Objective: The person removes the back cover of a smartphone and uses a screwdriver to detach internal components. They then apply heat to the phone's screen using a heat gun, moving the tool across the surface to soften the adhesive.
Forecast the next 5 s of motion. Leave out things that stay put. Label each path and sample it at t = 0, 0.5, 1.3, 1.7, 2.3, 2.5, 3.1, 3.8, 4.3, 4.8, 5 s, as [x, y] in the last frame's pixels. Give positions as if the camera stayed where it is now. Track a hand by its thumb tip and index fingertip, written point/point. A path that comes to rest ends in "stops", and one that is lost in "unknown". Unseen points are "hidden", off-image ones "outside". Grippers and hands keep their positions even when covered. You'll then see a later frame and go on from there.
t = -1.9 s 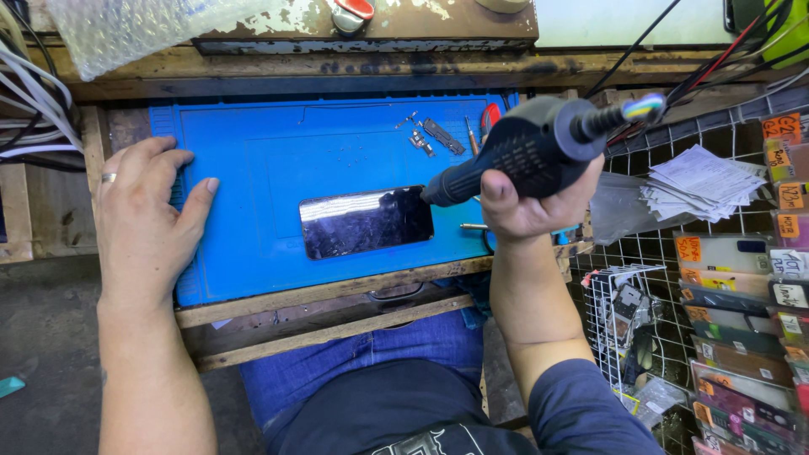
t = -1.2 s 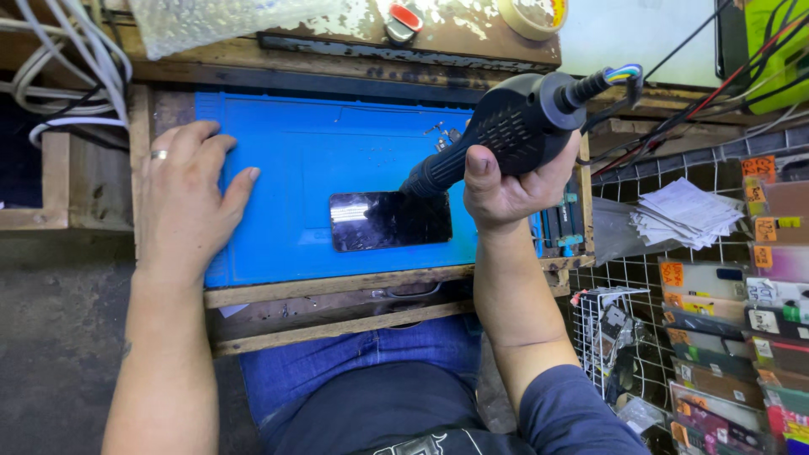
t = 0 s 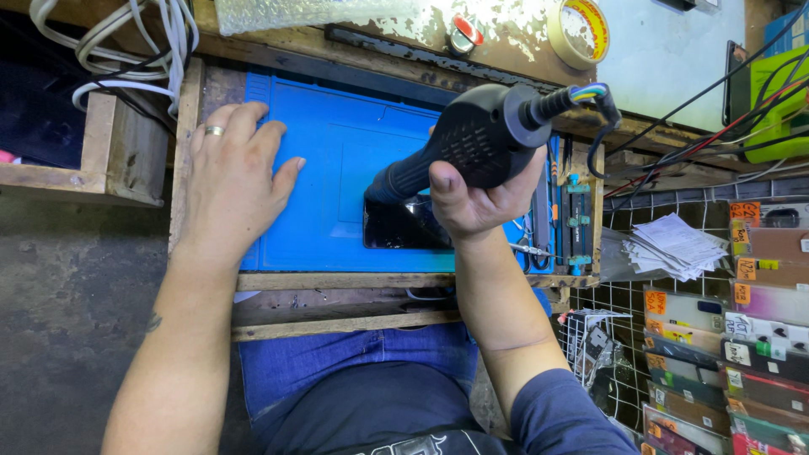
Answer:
black heat gun: [468, 140] [471, 143] [546, 157] [575, 166] [599, 170] [596, 165] [558, 150] [591, 161] [608, 165] [595, 162] [583, 157]
right hand: [433, 172]/[502, 104] [438, 178]/[504, 108] [517, 180]/[584, 130] [547, 188]/[610, 144] [577, 180]/[647, 138] [576, 177]/[635, 136] [533, 174]/[587, 130] [571, 171]/[632, 129] [593, 169]/[657, 133] [580, 171]/[639, 130] [564, 161]/[633, 114]

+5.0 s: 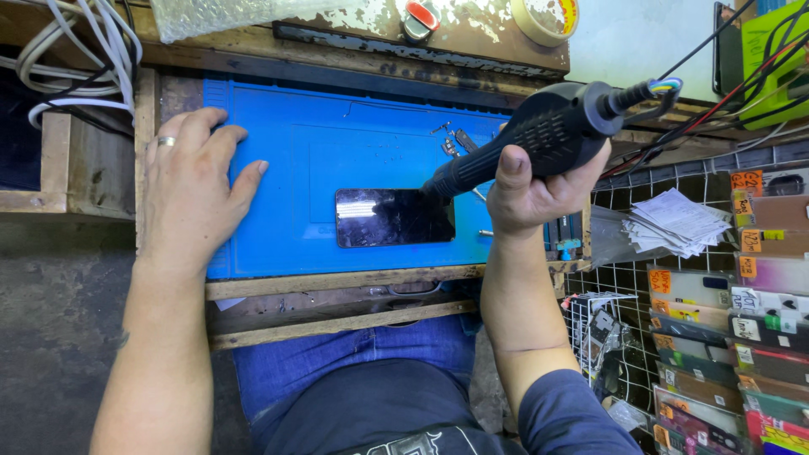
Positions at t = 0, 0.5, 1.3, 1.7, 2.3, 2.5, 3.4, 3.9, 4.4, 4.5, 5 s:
black heat gun: [533, 135] [473, 120] [410, 120] [417, 121] [425, 136] [432, 154] [469, 192] [511, 195] [541, 197] [549, 196] [577, 190]
right hand: [512, 141]/[583, 85] [444, 144]/[508, 83] [382, 140]/[454, 69] [393, 152]/[454, 90] [400, 172]/[461, 96] [405, 190]/[466, 108] [442, 225]/[510, 145] [488, 225]/[559, 153] [527, 219]/[588, 164] [536, 219]/[594, 166] [560, 211]/[612, 169]

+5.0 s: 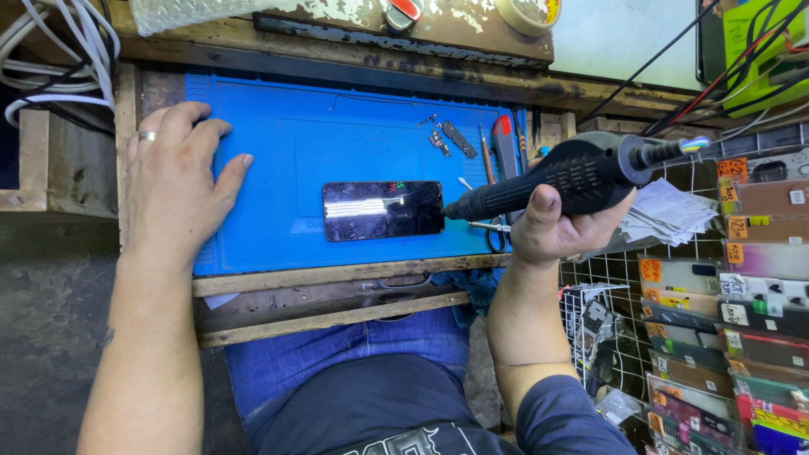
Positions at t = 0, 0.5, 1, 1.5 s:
black heat gun: [564, 177] [570, 164] [567, 148] [552, 141]
right hand: [547, 199]/[597, 156] [561, 173]/[614, 129] [557, 156]/[615, 115] [546, 143]/[610, 95]

